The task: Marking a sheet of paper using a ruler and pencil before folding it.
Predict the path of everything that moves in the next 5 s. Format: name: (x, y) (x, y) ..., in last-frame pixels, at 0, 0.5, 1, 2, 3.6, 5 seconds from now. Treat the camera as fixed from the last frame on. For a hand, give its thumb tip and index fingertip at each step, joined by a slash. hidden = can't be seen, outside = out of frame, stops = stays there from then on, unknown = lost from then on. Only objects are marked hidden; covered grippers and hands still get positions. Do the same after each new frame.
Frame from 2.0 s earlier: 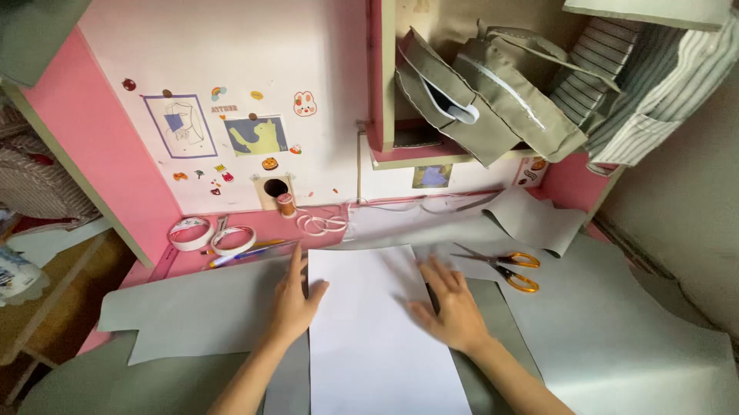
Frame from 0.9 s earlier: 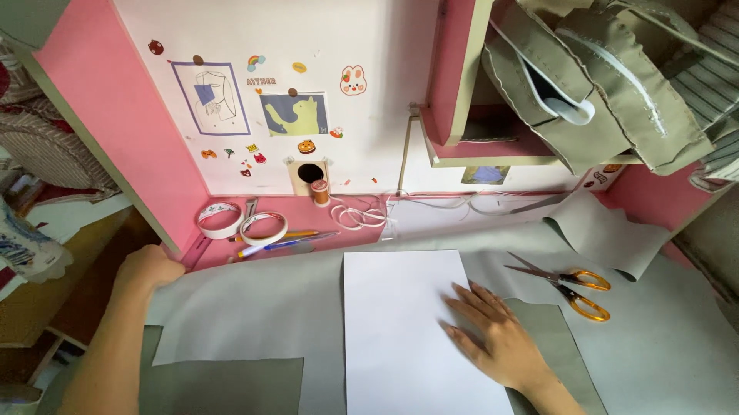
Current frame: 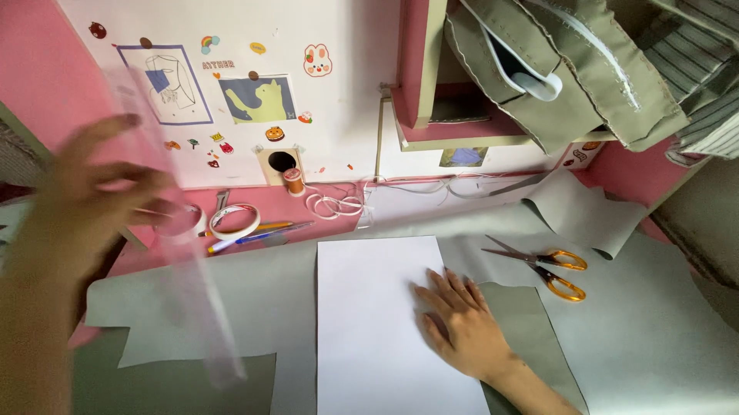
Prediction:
translucent purple ruler: (179, 236) (432, 323) (445, 314) (431, 324) (428, 302) (446, 295)
orange pencil: (254, 232) (254, 232) (254, 232) (254, 232) (473, 249) (513, 211)
left hand: (164, 176)/(142, 122) (429, 313)/(425, 258) (445, 316)/(423, 248) (432, 281)/(439, 270) (455, 315)/(459, 305) (455, 308)/(430, 222)
right hand: (423, 319)/(417, 288) (460, 321)/(455, 291) (431, 265)/(426, 254) (302, 210)/(311, 208) (429, 215)/(432, 220) (476, 199)/(461, 211)

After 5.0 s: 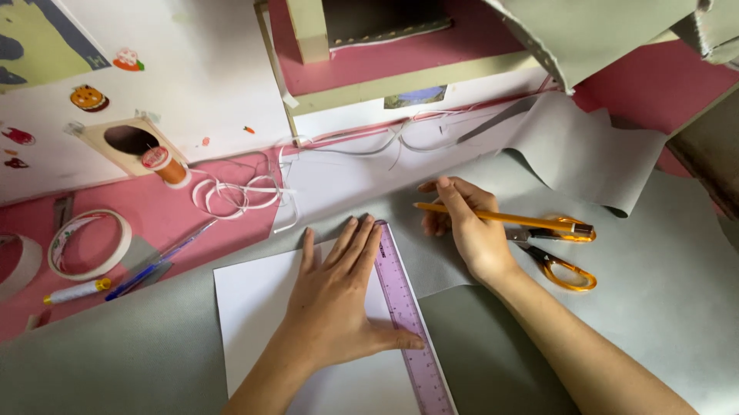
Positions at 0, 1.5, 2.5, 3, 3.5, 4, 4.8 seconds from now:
translucent purple ruler: (410, 334) (417, 353) (422, 366) stops
orange pencil: (505, 218) (506, 268) (496, 274) (496, 278) (494, 281) (501, 273) (497, 286)
right hand: (441, 178)/(421, 195) (418, 273)/(455, 289) (413, 283)/(453, 295) (414, 292)/(457, 300) (418, 294)/(457, 300) (418, 288)/(459, 295) (422, 298)/(455, 304)

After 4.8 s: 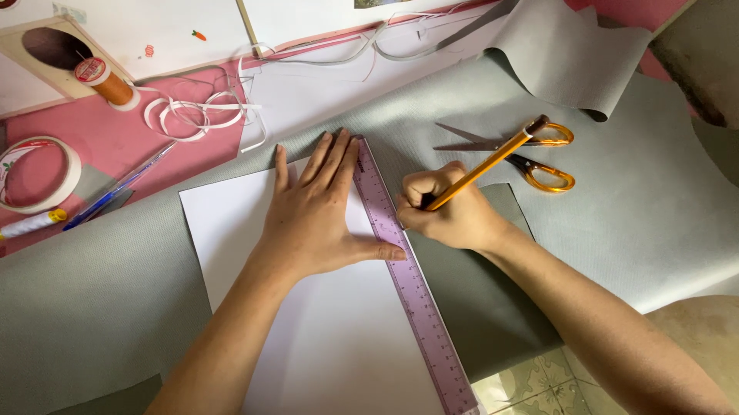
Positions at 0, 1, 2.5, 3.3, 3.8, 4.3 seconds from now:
translucent purple ruler: (405, 272) (371, 289) (189, 311) (193, 320) (196, 324) (194, 326)
orange pencil: (479, 171) (488, 185) (287, 187) (290, 244) (283, 250) (283, 248)
left hand: (403, 259)/(353, 140) (374, 291)/(322, 161) (208, 333)/(152, 201) stops
right hand: (403, 204)/(436, 204) (388, 170)/(398, 201) (212, 159)/(222, 185) (208, 267)/(240, 275) (205, 276)/(238, 281) (207, 274)/(238, 281)

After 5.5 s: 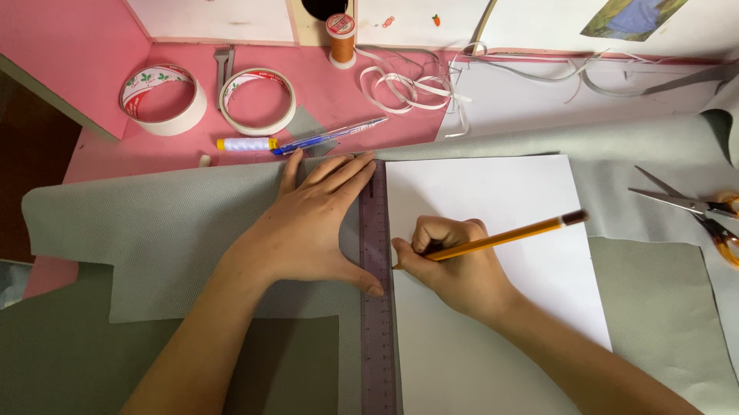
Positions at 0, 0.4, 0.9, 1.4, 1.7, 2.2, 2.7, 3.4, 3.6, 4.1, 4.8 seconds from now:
white sheet of paper: (497, 282) (497, 282) (499, 290) (494, 269) (525, 261) (501, 289) (460, 288) stops
translucent purple ruler: (375, 288) (376, 287) (370, 296) (275, 233) (278, 242) (527, 291) (567, 310) (583, 279) (586, 278) (586, 278) (584, 284)
orange pencil: (492, 241) (490, 240) (481, 212) (676, 193) (651, 407) (601, 357) outside (717, 192) (721, 191) (732, 195) (692, 243)
left hand: (381, 300)/(371, 165) (380, 301)/(371, 163) (373, 275)/(368, 156) (268, 138)/(233, 88) (259, 135)/(246, 109) (523, 190)/(493, 118) (575, 234)/(557, 174) (588, 284)/(562, 157) (588, 283)/(565, 156) (586, 285)/(561, 156) (583, 283)/(558, 160)
right hand: (395, 244)/(435, 262) (400, 240)/(438, 259) (443, 203)/(459, 179) (618, 169)/(640, 164) (633, 348)/(713, 388) (591, 323)/(610, 322) outside/(738, 270) (690, 122)/(630, 132) (695, 121)/(631, 134) (700, 124)/(644, 130) (579, 216)/(589, 218)

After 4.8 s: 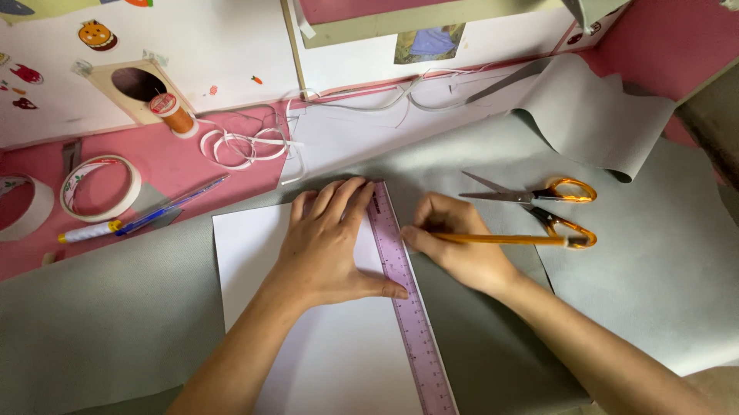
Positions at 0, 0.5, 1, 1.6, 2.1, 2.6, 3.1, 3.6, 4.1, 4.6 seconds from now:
white sheet of paper: (321, 323) (321, 323) (321, 323) (321, 323) (321, 323) (321, 323) (321, 323) (321, 323) (321, 323) (416, 290)
translucent purple ruler: (406, 300) (407, 305) (407, 306) (406, 305) (407, 305) (408, 307) (408, 306) (344, 317) (276, 323) (186, 272)
orange pencil: (497, 240) (501, 237) (499, 238) (500, 234) (499, 241) (497, 235) (499, 234) (513, 217) (519, 238) (530, 213)
left hand: (405, 299)/(370, 188) (403, 298)/(370, 189) (404, 299)/(369, 189) (403, 297)/(369, 189) (401, 298)/(369, 189) (405, 298)/(369, 189) (405, 297)/(369, 189) (357, 300)/(363, 195) (351, 250)/(345, 208) (154, 129)/(172, 121)
right hand: (404, 233)/(414, 233) (419, 242)/(441, 256) (419, 242)/(442, 256) (421, 242)/(441, 255) (417, 244)/(440, 258) (419, 243)/(441, 258) (419, 241)/(441, 256) (435, 208)/(456, 233) (440, 195)/(423, 222) (455, 191)/(457, 177)

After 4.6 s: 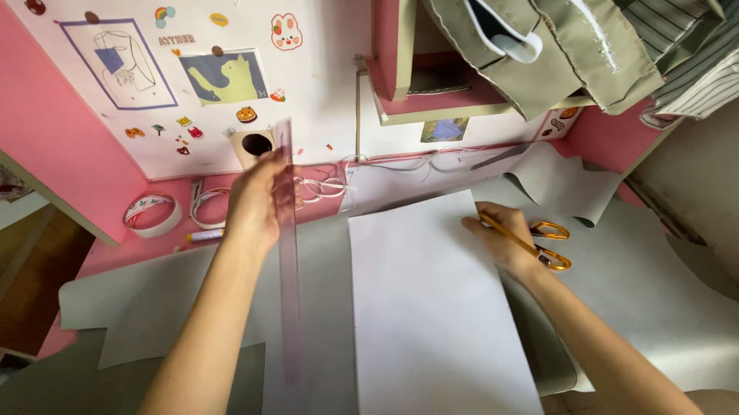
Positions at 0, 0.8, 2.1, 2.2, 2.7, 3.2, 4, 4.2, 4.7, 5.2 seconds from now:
translucent purple ruler: (288, 254) (370, 316) (348, 291) (348, 291) (348, 293) (348, 300) (348, 303) (348, 303) (347, 305) (340, 310)
orange pencil: (514, 239) (444, 224) (422, 215) (422, 215) (426, 216) (418, 257) stops
left hand: (292, 165)/(297, 164) (371, 311)/(360, 241) (349, 307)/(341, 234) (350, 307)/(340, 234) (350, 306)/(343, 230) (349, 307)/(342, 234) (349, 308)/(342, 236) (349, 309)/(341, 235) (346, 310)/(340, 236) (340, 312)/(336, 238)
right hand: (462, 222)/(463, 214) (406, 178)/(389, 187) (391, 190)/(377, 206) (391, 190)/(377, 206) (380, 196)/(380, 216) (361, 258)/(381, 271) (362, 267)/(382, 277) stops

